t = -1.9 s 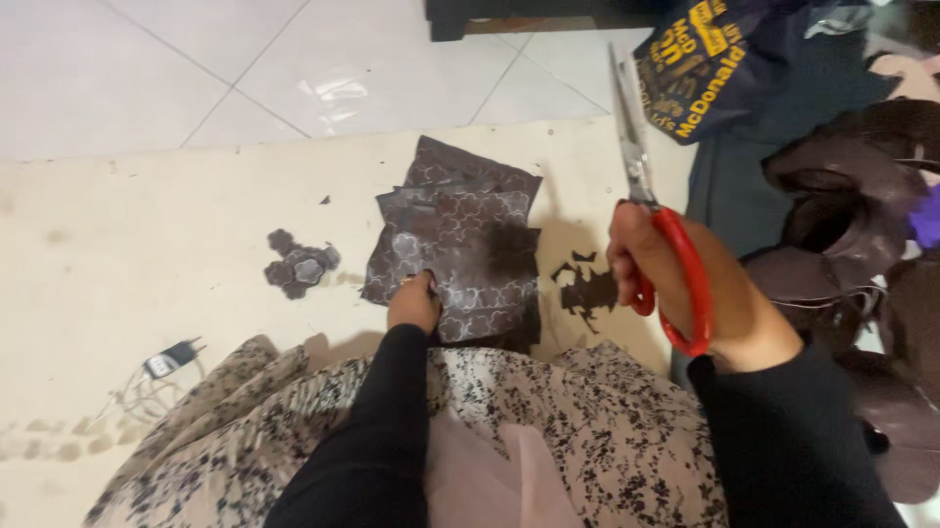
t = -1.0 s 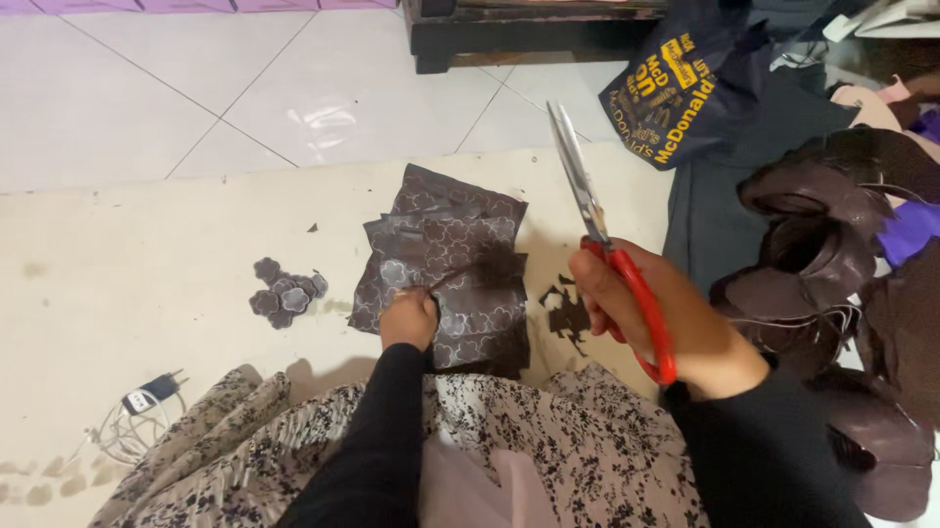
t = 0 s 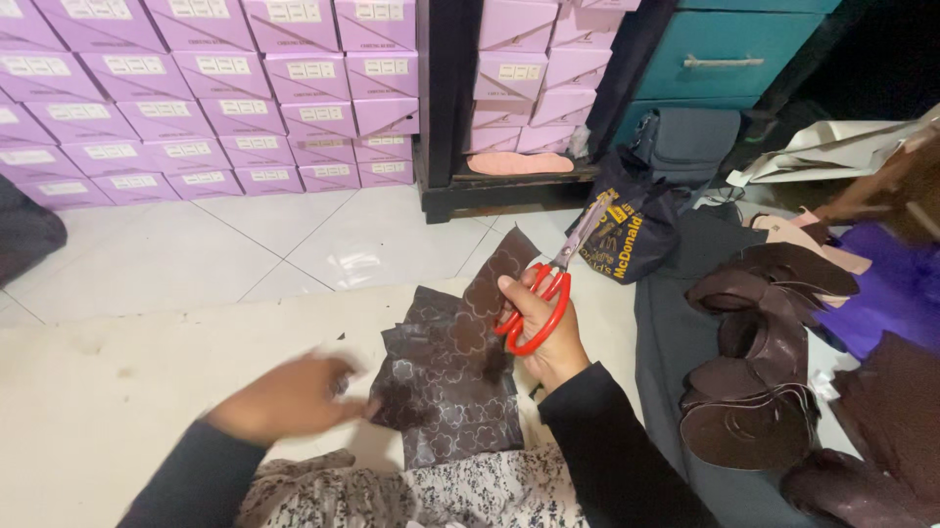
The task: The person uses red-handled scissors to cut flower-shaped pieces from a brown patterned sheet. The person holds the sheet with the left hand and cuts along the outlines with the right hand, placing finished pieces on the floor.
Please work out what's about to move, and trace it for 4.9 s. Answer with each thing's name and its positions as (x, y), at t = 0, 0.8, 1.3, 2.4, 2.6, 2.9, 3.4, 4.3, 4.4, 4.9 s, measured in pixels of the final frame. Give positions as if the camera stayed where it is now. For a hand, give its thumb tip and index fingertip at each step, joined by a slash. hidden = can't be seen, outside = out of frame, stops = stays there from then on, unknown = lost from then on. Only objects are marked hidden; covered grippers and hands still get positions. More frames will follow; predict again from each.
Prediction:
red-handled scissors: (555, 273) (354, 355) (491, 301) (479, 333) (476, 331) (476, 333) (478, 330) (472, 334) stops
brown strip with flower outlines: (489, 293) (327, 425) (423, 310) (433, 299) (430, 301) (428, 301) (430, 297) (418, 292) stops
left hand: (364, 405)/(345, 377) (282, 381)/(308, 369) (434, 277)/(447, 276) (435, 283)/(435, 271) (433, 281)/(431, 269) (432, 278)/(432, 267) (434, 278)/(432, 266) (426, 282)/(418, 260) stops
right hand: (506, 281)/(527, 283) (333, 422)/(358, 400) (459, 328)/(476, 324) (458, 351)/(459, 351) (454, 350)/(455, 351) (462, 338)/(459, 352) (469, 332)/(466, 354) (455, 337)/(465, 356) stops

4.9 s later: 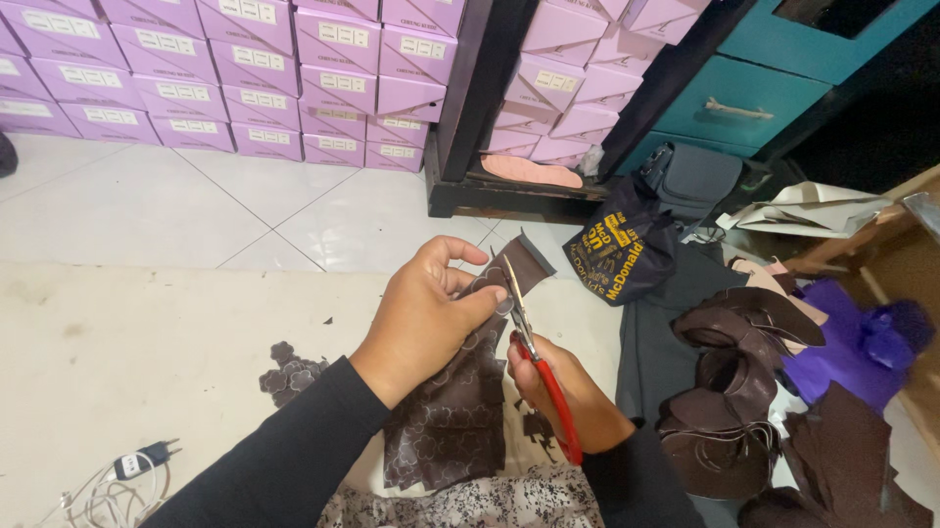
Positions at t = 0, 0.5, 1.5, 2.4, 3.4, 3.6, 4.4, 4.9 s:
brown strip with flower outlines: (479, 301) (486, 326) (488, 331) (495, 321) (490, 326) (483, 333) (466, 338) (461, 313)
left hand: (499, 294)/(484, 264) (505, 300)/(505, 294) (504, 304)/(506, 304) (506, 291)/(510, 297) (501, 294)/(509, 294) (500, 294)/(506, 295) (490, 299)/(493, 304) (480, 291)/(454, 286)
right hand: (524, 356)/(516, 376) (527, 367)/(512, 373) (521, 371)/(512, 378) (514, 346)/(504, 360) (523, 348)/(521, 373) (520, 352)/(523, 378) (517, 360)/(536, 386) (512, 348)/(529, 382)

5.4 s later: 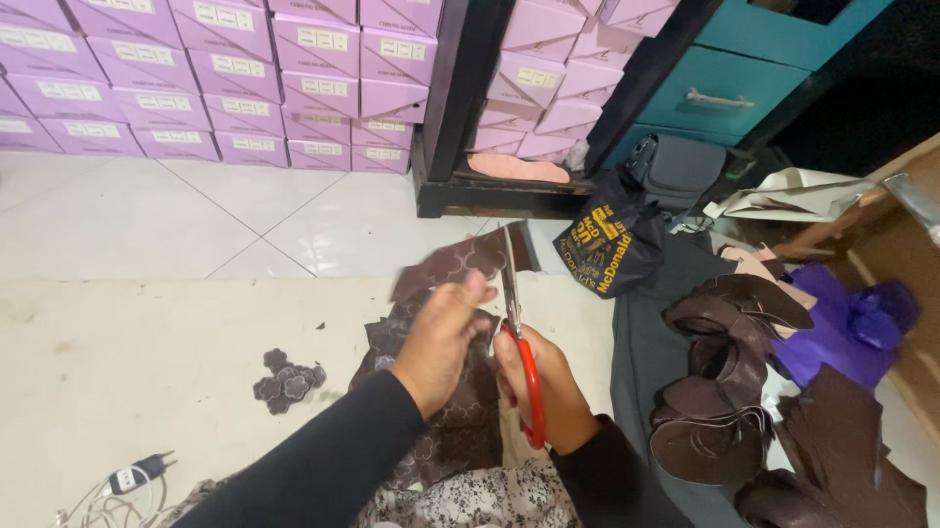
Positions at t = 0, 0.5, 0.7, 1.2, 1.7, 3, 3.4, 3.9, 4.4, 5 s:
brown strip with flower outlines: (464, 261) (450, 280) (450, 285) (445, 284) (437, 284) (444, 265) (443, 262) (439, 263) (445, 268) (448, 275)
left hand: (478, 287)/(498, 296) (482, 284)/(491, 305) (483, 287)/(498, 308) (480, 288)/(493, 298) (471, 287)/(484, 294) (482, 289)/(483, 301) (479, 285)/(479, 304) (475, 285)/(473, 302) (485, 289)/(478, 298) (489, 285)/(488, 297)

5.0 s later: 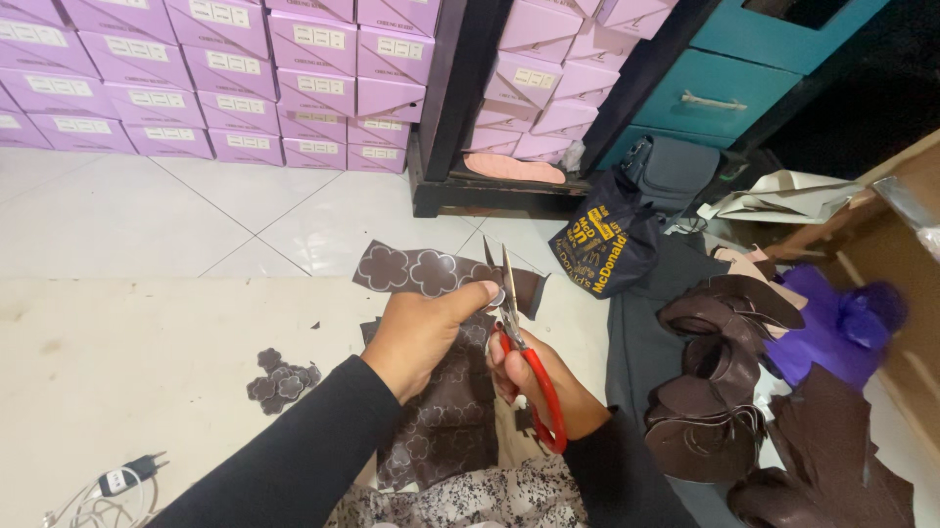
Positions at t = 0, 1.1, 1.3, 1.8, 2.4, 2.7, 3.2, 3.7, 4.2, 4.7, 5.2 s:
brown strip with flower outlines: (446, 276) (459, 289) (455, 291) (440, 285) (425, 270) (425, 262) (415, 256) (420, 235) (451, 239) (449, 237) (448, 231)
left hand: (489, 287)/(488, 299) (491, 289)/(503, 307) (489, 289)/(497, 305) (481, 286)/(486, 298) (474, 280)/(480, 289) (473, 277)/(473, 282) (468, 272)/(469, 277) (464, 267)/(465, 268) (484, 282)/(481, 265) (486, 277)/(482, 260) (481, 275)/(478, 257)
right hand: (513, 354)/(498, 366) (501, 335)/(485, 351) (502, 340)/(490, 359) (502, 342)/(496, 366) (501, 343)/(499, 368) (500, 345)/(499, 367) (496, 343)/(496, 371) (490, 345)/(499, 376) (494, 340)/(479, 368) (495, 336)/(480, 359) (493, 339)/(487, 366)

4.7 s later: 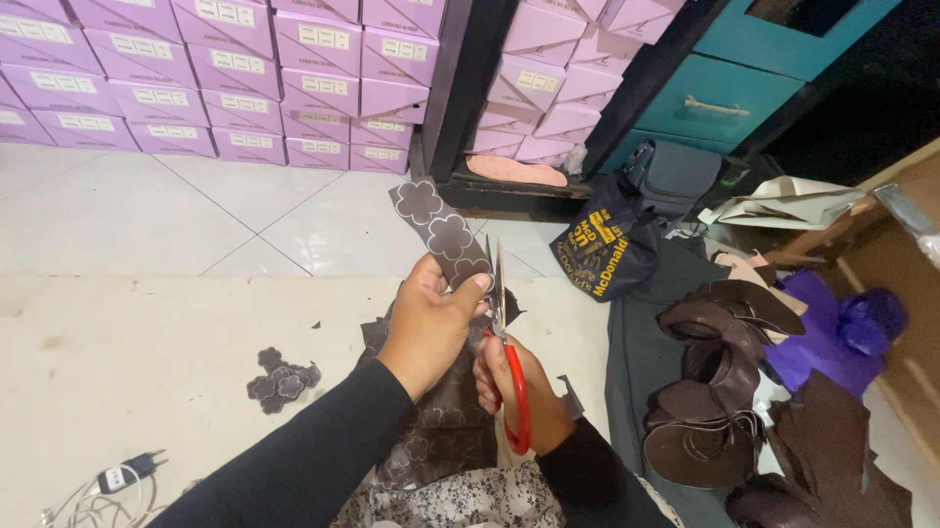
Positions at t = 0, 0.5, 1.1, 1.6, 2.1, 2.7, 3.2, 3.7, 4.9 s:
brown strip with flower outlines: (448, 239) (447, 233) (455, 232) (459, 230) (464, 237) (466, 240) (469, 241) (473, 248) (474, 252)
left hand: (484, 279)/(481, 262) (479, 276)/(477, 259) (480, 283)/(477, 250) (477, 284)/(475, 238) (472, 294)/(474, 228) (473, 291)/(472, 224) (470, 291)/(463, 232) (481, 295)/(482, 284) (491, 297)/(498, 286)
right hand: (493, 338)/(478, 361) (491, 341)/(484, 368) (493, 346)/(490, 372) (491, 349)/(492, 376) (493, 356)/(481, 373) (498, 349)/(489, 367) (497, 348)/(491, 370) (506, 354)/(497, 372) (512, 345)/(497, 363)

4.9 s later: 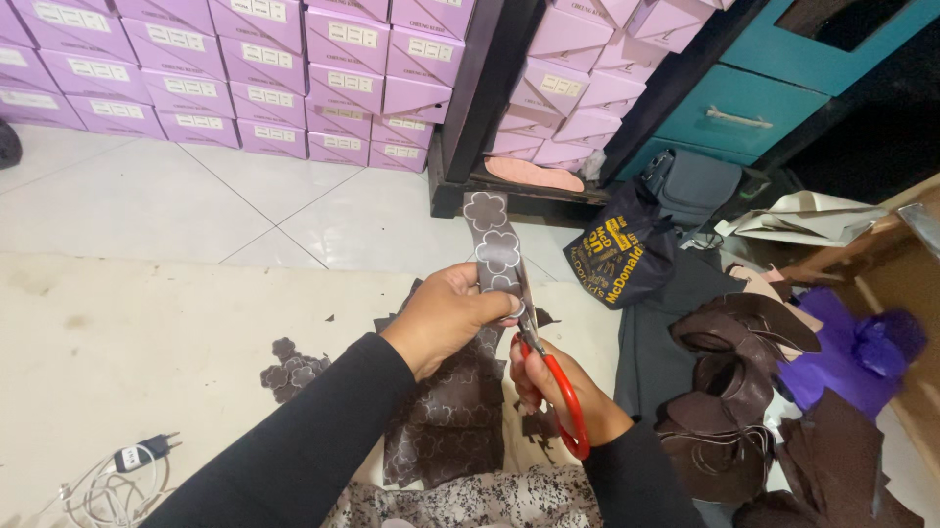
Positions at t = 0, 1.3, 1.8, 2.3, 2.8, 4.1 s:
red-handled scissors: (535, 346) (542, 342) (550, 329) (531, 348) (531, 350) (542, 346)
brown strip with flower outlines: (498, 255) (480, 265) (488, 258) (499, 261) (499, 265) (530, 247)
left hand: (514, 302)/(520, 291) (514, 294)/(507, 288) (507, 291)/(511, 290) (502, 294)/(498, 265) (506, 295)/(493, 262) (521, 289)/(528, 292)
right hand: (533, 351)/(515, 368) (531, 343)/(515, 358) (545, 333)/(524, 354) (523, 358)/(507, 372) (522, 358)/(511, 374) (527, 343)/(511, 358)

